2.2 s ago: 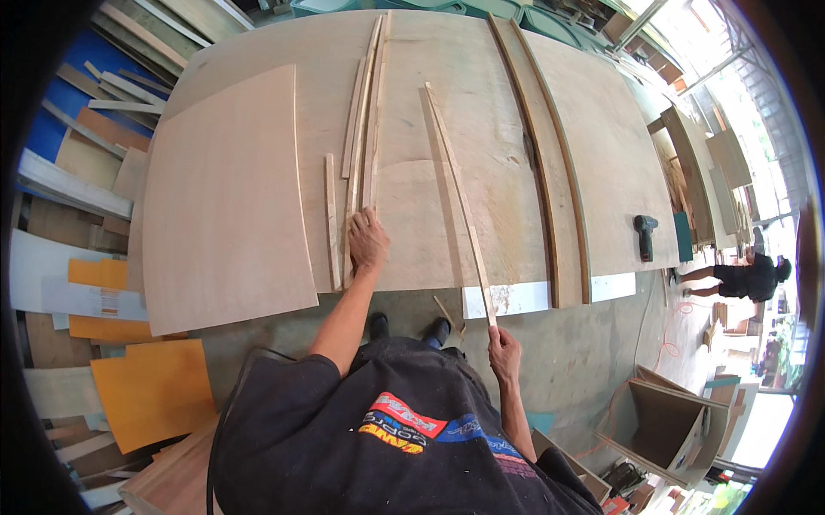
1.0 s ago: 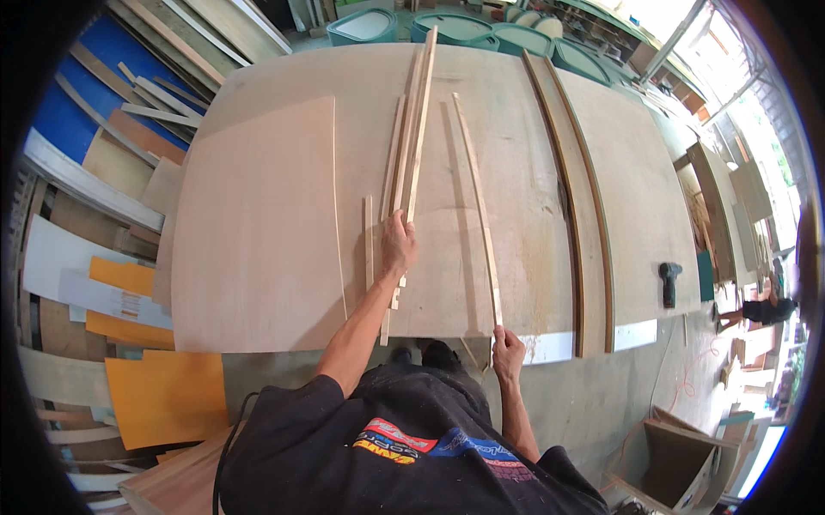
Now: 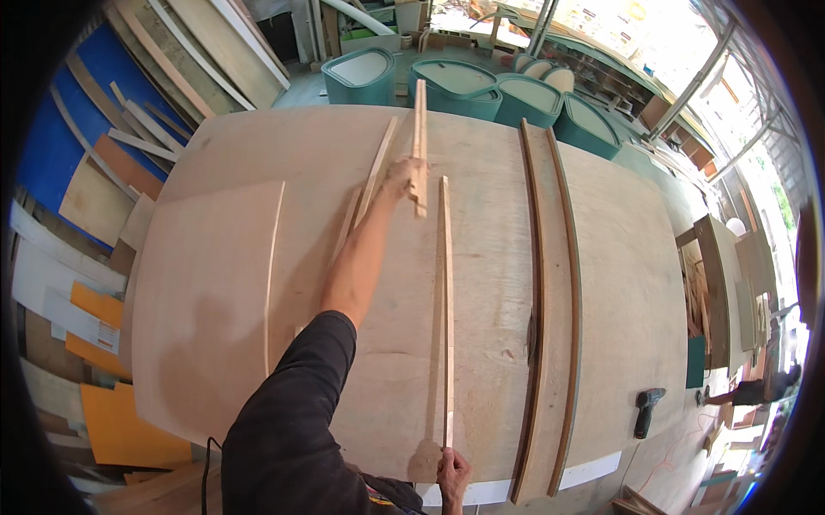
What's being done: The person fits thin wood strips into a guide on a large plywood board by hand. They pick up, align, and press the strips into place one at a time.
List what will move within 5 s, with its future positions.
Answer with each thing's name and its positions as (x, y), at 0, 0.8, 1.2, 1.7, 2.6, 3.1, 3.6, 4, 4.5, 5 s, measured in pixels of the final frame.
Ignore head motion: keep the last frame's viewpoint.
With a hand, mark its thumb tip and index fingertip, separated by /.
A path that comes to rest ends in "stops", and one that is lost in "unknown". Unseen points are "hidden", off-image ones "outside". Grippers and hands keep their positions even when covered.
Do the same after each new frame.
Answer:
thin wood strip: (450, 315) (452, 323) (457, 338) (457, 329) (419, 342) (418, 332) (400, 344) (399, 349) (577, 505) (492, 493)
thin wood strip: (421, 154) (401, 186) (403, 166) (365, 190) (375, 329) stops
long thin wood strip: (416, 154) (397, 189) (400, 172) (357, 189) (369, 308) (350, 330) (342, 348) (343, 351) (342, 356) (339, 342)
left hand: (423, 162)/(425, 164) (395, 240)/(385, 213) (400, 194)/(392, 180) (352, 227)/(362, 216) (365, 381)/(357, 370) (347, 394)/(340, 392) (342, 418)/(338, 405) (347, 426)/(336, 411) (336, 417)/(327, 403) (345, 410)/(338, 391)
right hand: (449, 449)/(440, 453) (443, 462)/(433, 464) (446, 471)/(438, 474) (446, 465)/(434, 471) (409, 452)/(412, 451) (404, 429)/(412, 423) (394, 429)/(387, 424) (395, 432)/(386, 426) outside outside

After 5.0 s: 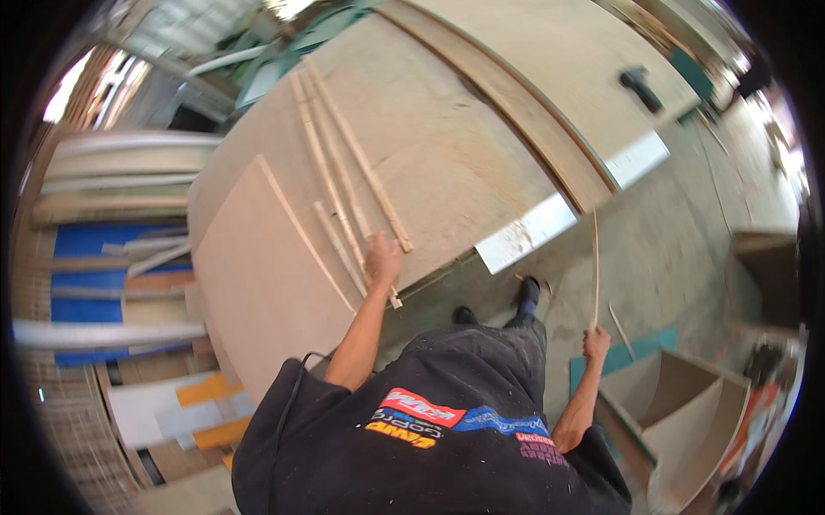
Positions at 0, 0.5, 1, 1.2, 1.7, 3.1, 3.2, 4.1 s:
thin wood strip: (361, 157) (375, 152) (395, 184) (408, 188) (406, 188) (423, 181) (418, 182) (410, 172)
left hand: (395, 243)/(381, 234) (434, 228)/(436, 232) (481, 286)/(471, 278) (303, 298)/(319, 285) (348, 415)/(360, 400) (500, 413)/(502, 408) (506, 416)/(508, 412) (466, 393)/(468, 389)
right hand: (587, 329)/(591, 322) (589, 286)/(587, 291) (457, 258)/(463, 236) (462, 272)/(468, 259) (464, 275)/(470, 259) (493, 253)/(494, 240) stops

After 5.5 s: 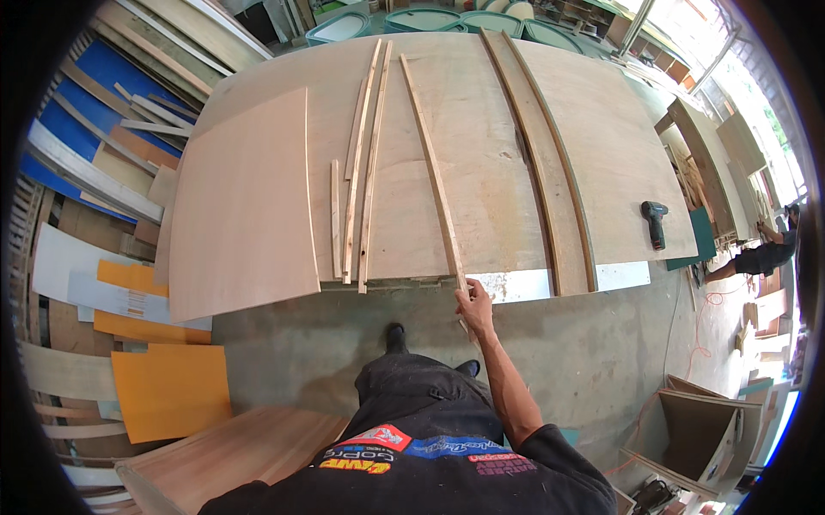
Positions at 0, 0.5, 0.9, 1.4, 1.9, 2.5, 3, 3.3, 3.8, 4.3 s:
thin wood strip: (438, 187) (454, 181) (505, 205) (532, 308) (544, 314) (544, 291) (538, 265) (541, 267) (538, 272) (536, 251)
left hand: (362, 405)/(364, 403) (336, 410)/(336, 409) (445, 209)/(441, 203) (534, 242)/(526, 251) (541, 242)/(532, 247) (534, 219)/(528, 223) (527, 193)/(521, 194) (538, 232)/(529, 228) (536, 234)/(529, 235) (530, 207)/(526, 209)
right hand: (459, 291)/(464, 281) (471, 297)/(476, 303) (514, 336)/(514, 348) (527, 448)/(530, 449) (541, 429)/(544, 423) (547, 405)/(548, 398) (547, 376)/(549, 369) (549, 373)/(544, 373) (546, 396)/(537, 408) (547, 366)/(539, 380)

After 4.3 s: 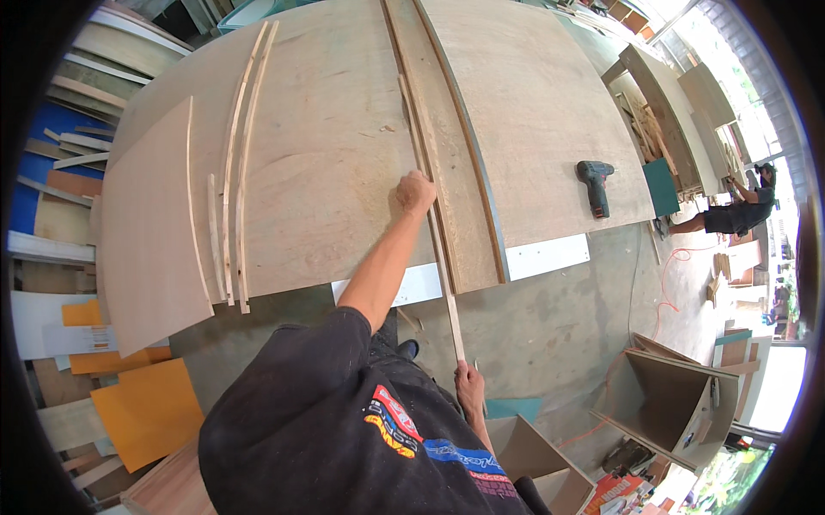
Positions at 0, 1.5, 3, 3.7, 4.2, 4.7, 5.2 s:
thin wood strip: (437, 234) (437, 218) (430, 196) (431, 203) (429, 182) (424, 170) (427, 179)
left hand: (428, 182)/(424, 184) (425, 174)/(424, 180) (426, 170)/(423, 181) (439, 203)/(429, 208) (432, 174)/(426, 180) (436, 206)/(430, 209) (440, 202)/(425, 207)
right hand: (462, 361)/(457, 376) (462, 350)/(458, 368) (458, 316)/(452, 339) (458, 342)/(453, 360) (454, 312)/(450, 332) (452, 301)/(449, 320) (458, 333)/(449, 353)

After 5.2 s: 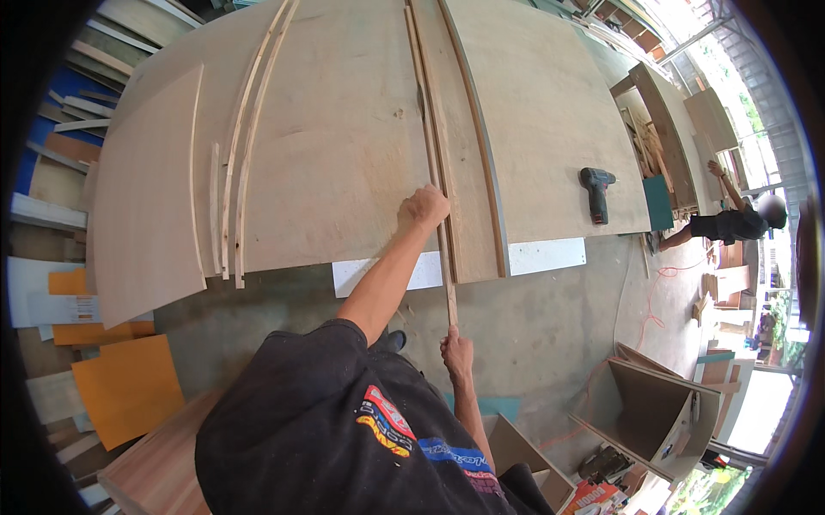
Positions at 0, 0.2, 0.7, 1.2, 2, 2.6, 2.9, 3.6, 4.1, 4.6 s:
thin wood strip: (434, 167) (431, 155) (428, 155) (430, 149) (431, 124) (425, 102) (422, 94) (418, 83) (423, 77) (419, 72)
left hand: (445, 191)/(429, 195) (441, 182)/(429, 190) (431, 160)/(423, 164) (442, 197)/(433, 195) (444, 172)/(430, 173) (439, 166)/(427, 169) (435, 161)/(425, 165) (432, 147)/(423, 154) (436, 157)/(426, 161) (433, 160)/(424, 162)
right hand: (452, 322)/(442, 343) (451, 312)/(441, 331) (444, 284)/(437, 295) (442, 281)/(434, 288) (439, 256)/(441, 262) (449, 248)/(438, 222) (451, 242)/(439, 216) (446, 225)/(437, 200) (444, 214)/(436, 190) (443, 203)/(437, 178)

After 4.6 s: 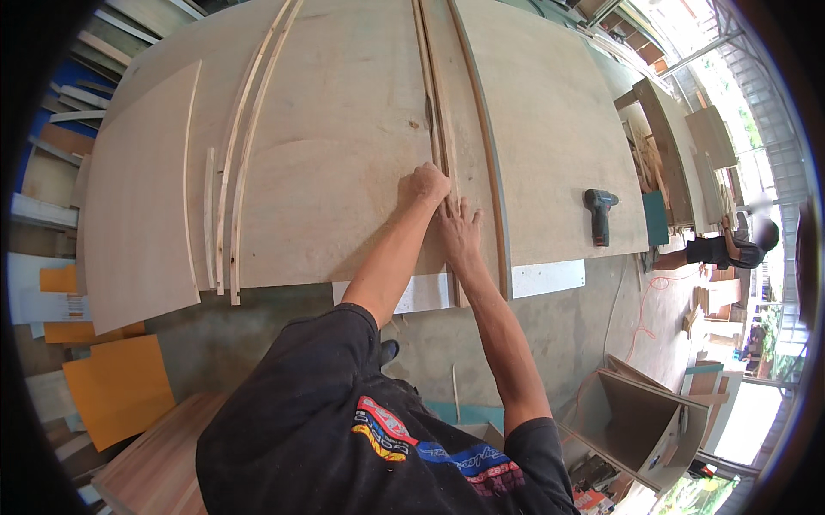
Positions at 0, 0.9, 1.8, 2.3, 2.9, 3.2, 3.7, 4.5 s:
thin wood strip: (429, 84) (431, 80) (428, 66) (424, 65) (430, 89) stops
left hand: (439, 177)/(429, 178) (432, 183)/(420, 194) (368, 273)/(357, 287) (379, 79)/(372, 85) (429, 75)/(421, 74) stops
right hand: (447, 222)/(442, 196) (449, 200)/(448, 182) (446, 167)/(440, 151) (447, 180)/(442, 163) (448, 195)/(447, 182) (445, 182)/(460, 179) (444, 173)/(457, 186) (446, 172)/(459, 189)

